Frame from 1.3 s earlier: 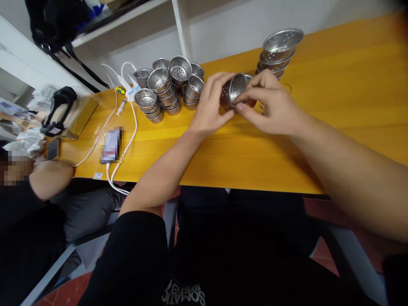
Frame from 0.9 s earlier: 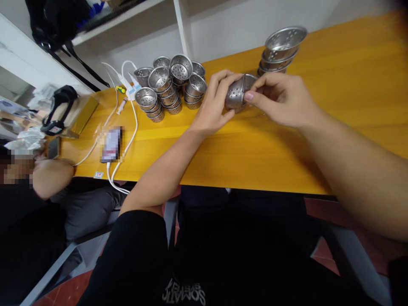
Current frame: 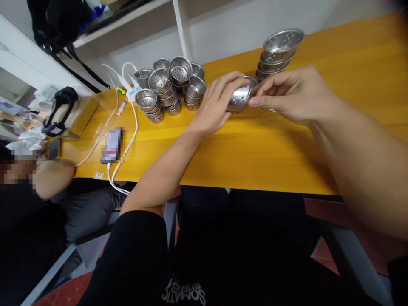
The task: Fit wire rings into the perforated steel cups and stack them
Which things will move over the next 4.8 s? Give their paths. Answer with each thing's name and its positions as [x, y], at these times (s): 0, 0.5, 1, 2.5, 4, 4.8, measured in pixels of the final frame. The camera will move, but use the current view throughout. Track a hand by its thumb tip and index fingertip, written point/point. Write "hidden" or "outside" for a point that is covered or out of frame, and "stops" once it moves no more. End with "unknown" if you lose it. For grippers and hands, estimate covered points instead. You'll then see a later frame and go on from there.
perforated steel cup: [239, 94] [220, 85] [217, 89] [234, 91] [242, 65] [242, 65]
stack of perforated steel cups: [242, 96] [242, 96] [240, 94] [229, 111] [237, 85] [237, 85]
left hand: [226, 111]/[248, 83] [225, 95]/[212, 71] [221, 90]/[215, 82] [237, 101]/[231, 84] [212, 101]/[211, 88] [203, 102]/[208, 97]
right hand: [248, 106]/[256, 100] [257, 118]/[267, 106] [239, 106]/[243, 86] [230, 117]/[238, 70] [229, 127]/[222, 114] [231, 127]/[222, 115]

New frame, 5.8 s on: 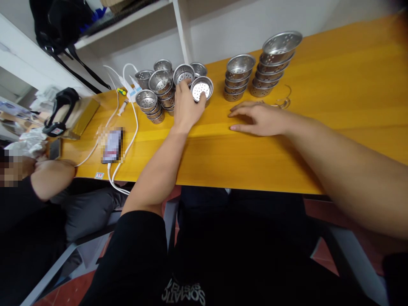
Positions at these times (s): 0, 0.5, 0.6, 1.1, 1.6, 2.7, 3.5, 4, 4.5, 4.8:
perforated steel cup: [184, 75] [185, 69] [184, 66] [217, 69] [234, 96] [231, 106] [233, 109] [234, 110] [228, 106] [234, 105]
left hand: [204, 94]/[195, 79] [207, 92]/[192, 78] [207, 91]/[192, 75] [220, 91]/[217, 88] [236, 109]/[226, 106] [231, 118]/[236, 92] [224, 120]/[242, 98] [225, 120]/[242, 100] [227, 119]/[231, 94] [236, 117]/[232, 95]
right hand: [231, 129]/[223, 118] [231, 129]/[225, 118] [231, 129]/[225, 118] [231, 129]/[225, 118] [277, 101]/[272, 99] [235, 117]/[230, 118] [238, 117]/[245, 116] [241, 121]/[246, 117] [243, 111]/[255, 108] [254, 118]/[261, 114]

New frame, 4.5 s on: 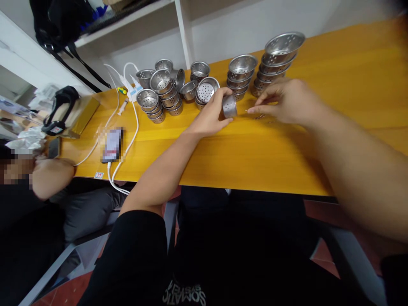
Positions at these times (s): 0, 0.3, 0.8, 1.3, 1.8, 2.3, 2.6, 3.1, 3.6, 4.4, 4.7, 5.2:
perforated steel cup: [229, 105] [236, 105] [238, 90] [245, 52] [241, 54] [245, 54] stops
perforated steel cup: [207, 89] [207, 89] [207, 89] [207, 89] [207, 89] [208, 88] [210, 87] [209, 86] [221, 90] [221, 103] [222, 107] [224, 110]
left hand: [229, 119]/[233, 94] [237, 117]/[233, 95] [233, 103]/[229, 76] [220, 100]/[206, 69] [213, 107]/[205, 75] [213, 101]/[202, 75] [218, 99]/[204, 74] [215, 95]/[210, 94] [228, 95]/[219, 81] [230, 109]/[229, 94] [231, 116]/[231, 97] [230, 120]/[231, 102]
right hand: [245, 111]/[256, 108] [255, 119]/[262, 115] [245, 103]/[242, 103] [244, 70]/[245, 70] [236, 71]/[241, 72] [242, 93]/[232, 84] [233, 106]/[225, 97] [229, 113]/[223, 104] [241, 101]/[232, 88] [232, 114]/[235, 113] [234, 117]/[236, 115] [236, 121]/[239, 117]

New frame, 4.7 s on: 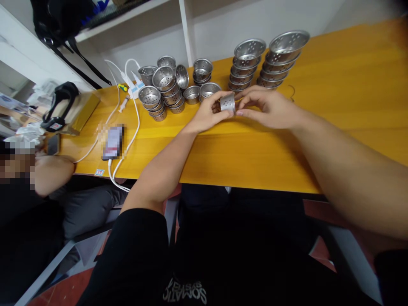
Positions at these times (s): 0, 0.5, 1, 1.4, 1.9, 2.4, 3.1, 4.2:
perforated steel cup: [228, 104] [229, 107] [232, 110] [233, 111] [235, 114] stops
perforated steel cup: [209, 91] [209, 91] [209, 91] [209, 91] [209, 91] [209, 92] [234, 95] [234, 93]
left hand: [234, 114]/[233, 96] [233, 118]/[233, 101] [235, 123]/[235, 102] [232, 123]/[232, 100] [230, 103]/[228, 89] [215, 104]/[209, 98] [236, 108]/[237, 80] [234, 106]/[239, 81]
right hand: [237, 115]/[239, 113] [239, 119]/[242, 115] [243, 119]/[245, 115] [254, 111]/[260, 108] [268, 106]/[265, 107] [272, 102]/[278, 106] [232, 111]/[221, 103] [235, 100]/[236, 101]

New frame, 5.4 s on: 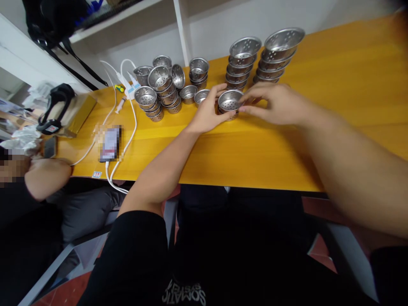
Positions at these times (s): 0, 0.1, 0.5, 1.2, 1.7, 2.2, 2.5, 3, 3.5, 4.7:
perforated steel cup: [202, 98] [202, 98] [202, 98] [207, 99] [222, 86] [232, 88] [228, 94] [230, 97] [230, 97] [231, 92]
left hand: [236, 112]/[229, 84] [234, 113]/[229, 88] [232, 114]/[230, 92] [209, 110]/[208, 106] [226, 98]/[225, 83] [231, 106]/[225, 68] [235, 109]/[232, 74] [234, 111]/[234, 79] [235, 111]/[235, 78] [233, 105]/[217, 72]
right hand: [239, 111]/[238, 104] [237, 111]/[235, 108] [236, 112]/[230, 107] [237, 115]/[235, 101] [239, 106]/[237, 74] [236, 110]/[230, 97] [238, 110]/[235, 104] [240, 112]/[243, 107] [237, 112]/[242, 105] [247, 103]/[243, 84]

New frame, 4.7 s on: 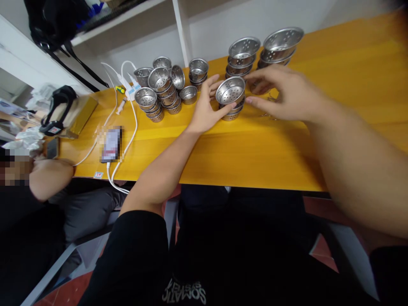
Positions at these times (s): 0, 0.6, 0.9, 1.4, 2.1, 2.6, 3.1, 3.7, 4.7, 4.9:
perforated steel cup: [189, 94] [189, 94] [189, 94] [189, 94] [201, 95] [224, 72] [235, 84] [230, 88] [242, 95] [235, 90]
left hand: [233, 105]/[217, 73] [234, 108]/[225, 82] [233, 107]/[225, 84] [209, 99]/[206, 83] [206, 102]/[205, 100] [227, 91]/[220, 89] [233, 102]/[226, 67] [232, 105]/[232, 66] [243, 106]/[243, 81] [234, 106]/[235, 75]
right hand: [246, 103]/[243, 84] [242, 102]/[240, 97] [242, 102]/[241, 99] [240, 106]/[238, 91] [241, 102]/[240, 90] [247, 95]/[245, 66] [241, 98]/[237, 92] [241, 101]/[233, 73] [248, 90]/[239, 81] [245, 92]/[243, 94]

